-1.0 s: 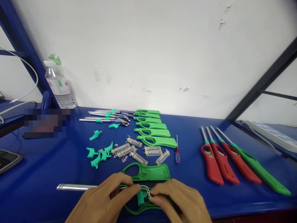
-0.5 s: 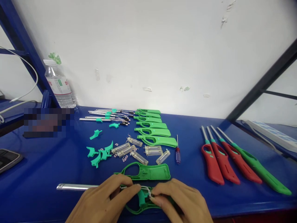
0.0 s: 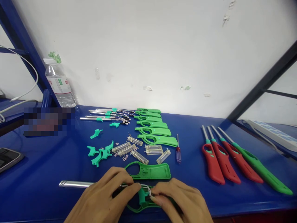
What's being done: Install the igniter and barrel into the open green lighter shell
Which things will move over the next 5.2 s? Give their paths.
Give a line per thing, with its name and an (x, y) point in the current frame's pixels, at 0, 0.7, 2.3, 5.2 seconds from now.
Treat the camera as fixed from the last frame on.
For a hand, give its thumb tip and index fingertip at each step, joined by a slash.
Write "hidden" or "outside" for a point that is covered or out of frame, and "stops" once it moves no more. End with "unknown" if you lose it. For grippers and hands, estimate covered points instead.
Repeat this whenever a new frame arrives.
silver metal barrel with wired igniter: (85, 185) (86, 183) (87, 185) (60, 187)
open green lighter shell with teal trigger: (150, 202) (150, 202) (148, 200) (151, 193)
left hand: (124, 183)/(140, 185) (120, 190)/(139, 184) (134, 196)/(139, 187) unknown
right hand: (153, 195)/(151, 197) (154, 195)/(152, 196) (152, 196)/(152, 202) (162, 137)/(157, 138)

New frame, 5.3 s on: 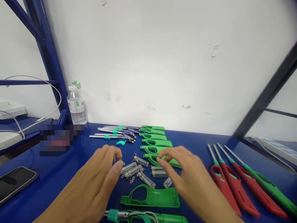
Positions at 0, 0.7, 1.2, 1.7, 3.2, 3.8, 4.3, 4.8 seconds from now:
clear plastic fuel tank: (147, 180) (146, 178) (150, 174) (148, 174) (150, 173) (150, 173) (140, 175) (159, 171)
left hand: (112, 170)/(118, 160) (126, 179)/(130, 185) (123, 176)/(127, 183) (125, 177)/(130, 183) (139, 171)/(134, 177) (143, 178)/(132, 180) (139, 179)/(114, 179) (152, 185)/(143, 187)
right hand: (161, 159)/(156, 161) (149, 178)/(147, 179) (150, 175)/(149, 176) (148, 175)/(145, 175) (146, 176)/(148, 175) (148, 175)/(149, 175) (149, 171)/(144, 182) (156, 171)/(152, 173)

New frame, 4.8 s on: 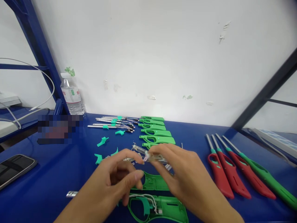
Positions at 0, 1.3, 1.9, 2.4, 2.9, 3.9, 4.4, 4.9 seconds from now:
silver metal barrel with wired igniter: (74, 195) (86, 191) (82, 194) (82, 194) (83, 194) (83, 195) (84, 197) (96, 195)
clear plastic fuel tank: (157, 159) (167, 220) (164, 215) (162, 211) (162, 215) (163, 214) (166, 214) (177, 190)
open green lighter shell with teal trigger: (159, 207) (153, 210) (151, 210) (151, 210) (149, 210) (149, 210) (150, 211) (160, 209)
left hand: (149, 172)/(141, 174) (124, 194)/(138, 197) (127, 191)/(134, 201) (129, 193)/(135, 200) (129, 193)/(135, 199) (121, 193)/(137, 189) (128, 196)/(139, 182) (140, 184)/(154, 181)
right hand: (154, 159)/(150, 161) (159, 201)/(156, 206) unknown

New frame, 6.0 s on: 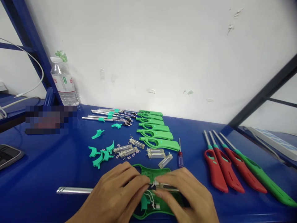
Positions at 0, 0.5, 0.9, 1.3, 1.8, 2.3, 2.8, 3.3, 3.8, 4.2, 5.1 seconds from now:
clear plastic fuel tank: (166, 187) (166, 189) (160, 188) (162, 188) (166, 186) (161, 187) (161, 188) (162, 190) (167, 188) (165, 190) (161, 191)
left hand: (146, 183)/(150, 188) (147, 186)/(150, 188) (146, 185)/(151, 191) (145, 186)/(152, 189) (146, 180)/(149, 186) (143, 182)/(147, 194) (146, 183)/(149, 192) (145, 185)/(152, 193) (143, 179)/(152, 184) (144, 184)/(150, 192) (144, 186)/(151, 195)
right hand: (157, 187)/(157, 184) (156, 188)/(157, 185) (156, 191)/(160, 195) (158, 187)/(159, 194) (158, 187)/(157, 180) (161, 189)/(156, 181) (160, 190)/(156, 183) (158, 192)/(155, 185) (159, 190)/(159, 181) (159, 191)/(157, 183) (158, 193)/(155, 189)

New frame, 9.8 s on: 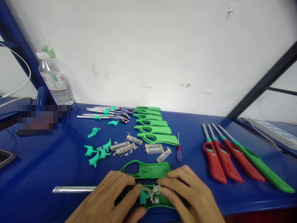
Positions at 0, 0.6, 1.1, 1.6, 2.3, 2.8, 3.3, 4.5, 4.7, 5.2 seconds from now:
left hand: (137, 201)/(142, 191) (139, 204)/(142, 190) (138, 203)/(142, 189) (139, 204)/(143, 189) (140, 203)/(144, 189) (140, 203)/(144, 190) (152, 205)/(150, 182) (133, 192)/(150, 194) (136, 194)/(153, 193) (137, 193)/(148, 195)
right hand: (163, 187)/(156, 186) (161, 189)/(157, 188) (162, 187)/(156, 183) (163, 194)/(155, 183) (166, 193)/(155, 183) (169, 191)/(156, 184) (166, 195)/(155, 185) stops

